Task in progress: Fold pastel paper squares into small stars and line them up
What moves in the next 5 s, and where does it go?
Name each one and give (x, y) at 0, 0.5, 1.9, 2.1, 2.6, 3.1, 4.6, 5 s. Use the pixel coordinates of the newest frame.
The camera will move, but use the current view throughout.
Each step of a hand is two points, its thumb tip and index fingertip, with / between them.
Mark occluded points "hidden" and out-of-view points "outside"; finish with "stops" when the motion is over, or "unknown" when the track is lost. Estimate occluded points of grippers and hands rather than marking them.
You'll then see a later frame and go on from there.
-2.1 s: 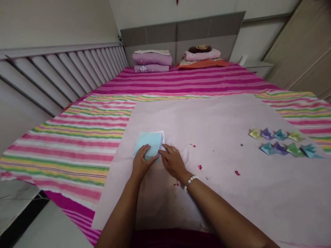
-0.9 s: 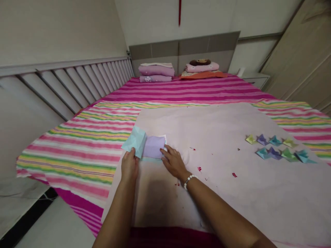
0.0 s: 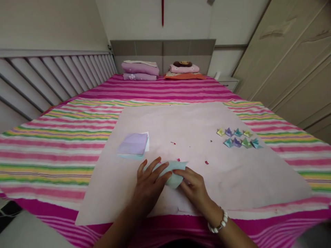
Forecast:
light blue paper square: (173, 172) (173, 171) (159, 166) (160, 168) (162, 170) (163, 165) (171, 175) (172, 172)
left hand: (161, 177)/(172, 174) (160, 179)/(158, 163) (163, 166)/(161, 162) (162, 165)/(161, 162) (166, 170)/(166, 169) (162, 167)/(169, 172) (167, 168)/(167, 171) (169, 172)/(171, 169)
right hand: (180, 178)/(173, 171) (183, 178)/(183, 173) (184, 167)/(180, 156) (182, 175)/(177, 162) (179, 179)/(172, 178) (177, 173)/(178, 175) (171, 171)/(171, 168) (174, 168)/(174, 165)

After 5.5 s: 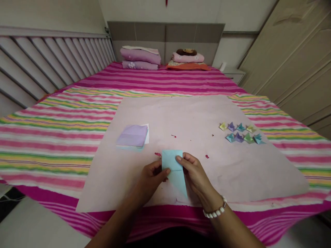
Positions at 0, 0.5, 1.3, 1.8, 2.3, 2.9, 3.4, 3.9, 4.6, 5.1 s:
left hand: (172, 169)/(171, 171) (168, 168)/(166, 165) (165, 167)/(166, 164) (167, 166)/(165, 169) (164, 162)/(161, 156) (168, 167)/(169, 166) (166, 166)/(168, 168) (164, 163)/(166, 170) (163, 161)/(168, 167) (166, 166)/(167, 157)
right hand: (177, 157)/(178, 161) (177, 160)/(180, 161) (177, 164)/(176, 162) (176, 164)/(177, 162) (169, 170)/(169, 164) (166, 165)/(168, 168) (173, 160)/(169, 165) (171, 166)/(168, 161) (169, 167)/(168, 163) (171, 163)/(168, 162)

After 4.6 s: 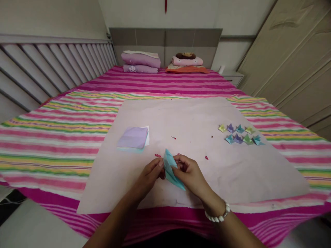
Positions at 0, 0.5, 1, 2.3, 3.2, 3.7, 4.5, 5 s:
left hand: (163, 162)/(168, 168) (166, 167)/(167, 159) (162, 169)/(169, 165) (162, 170)/(168, 163) (169, 163)/(168, 158) (163, 161)/(171, 164) (167, 171)/(167, 172) (167, 172)/(167, 172)
right hand: (169, 168)/(168, 164) (171, 165)/(168, 163) (173, 166)/(168, 159) (173, 167)/(167, 166) (174, 162)/(172, 162) (175, 165)/(174, 165) (172, 165)/(173, 162) (169, 167)/(170, 167)

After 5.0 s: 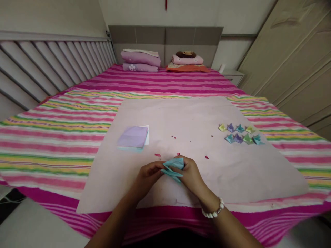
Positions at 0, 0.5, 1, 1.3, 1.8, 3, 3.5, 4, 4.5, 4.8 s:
left hand: (167, 171)/(167, 172) (165, 165)/(159, 165) (171, 167)/(170, 166) (168, 160)/(168, 165) (167, 166)/(164, 159) (165, 166)/(165, 166) (167, 167)/(165, 163) (168, 167)/(161, 168) (167, 169)/(169, 168) (165, 169)/(171, 166)
right hand: (168, 166)/(170, 167) (172, 164)/(169, 171) (169, 169)/(172, 171) (170, 164)/(173, 168) (173, 164)/(175, 165) (176, 166)/(174, 164) (175, 165)/(174, 162) (176, 167)/(170, 165) (176, 166)/(172, 157) (177, 165)/(177, 148)

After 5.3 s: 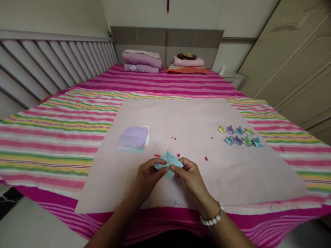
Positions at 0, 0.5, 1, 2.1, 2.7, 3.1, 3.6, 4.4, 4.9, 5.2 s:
light blue paper square: (169, 164) (170, 163) (168, 165) (167, 171) (165, 169) (165, 164) (165, 165) (169, 169) (169, 163) (167, 162)
left hand: (168, 168)/(166, 164) (168, 169)/(173, 165) (168, 170)/(169, 163) (167, 169)/(167, 173) (157, 158)/(157, 166) (164, 165)/(163, 159) (163, 164)/(164, 164) (165, 166)/(166, 165) (168, 163)/(169, 159) (168, 166)/(170, 165)
right hand: (170, 165)/(176, 170) (173, 165)/(178, 165) (172, 169)/(172, 164) (172, 168)/(173, 171) (174, 167)/(178, 171) (174, 165)/(177, 168) (175, 163)/(175, 168) (171, 166)/(171, 168) (170, 164)/(169, 166) (170, 165)/(168, 166)

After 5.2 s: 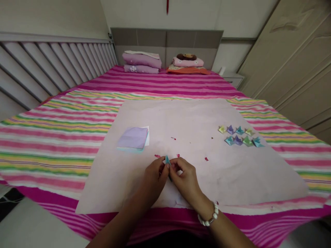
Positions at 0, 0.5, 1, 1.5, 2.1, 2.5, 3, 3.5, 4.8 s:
light blue paper square: (167, 163) (169, 165) (172, 169) (169, 163) (170, 167) (167, 166) (170, 163) (169, 163) (171, 167)
left hand: (168, 166)/(170, 166) (164, 168)/(168, 162) (164, 167)/(168, 168) (167, 168)/(167, 163) (169, 164)/(171, 163) (167, 158)/(166, 164) (168, 167)/(163, 162) (168, 167)/(166, 166) (168, 169)/(171, 170)
right hand: (170, 165)/(168, 167) (171, 166)/(168, 163) (172, 164)/(171, 164) (173, 159)/(172, 165) (168, 167)/(171, 168) (165, 172)/(170, 177) (168, 170)/(174, 173) (170, 171)/(172, 151) (175, 171)/(174, 169)

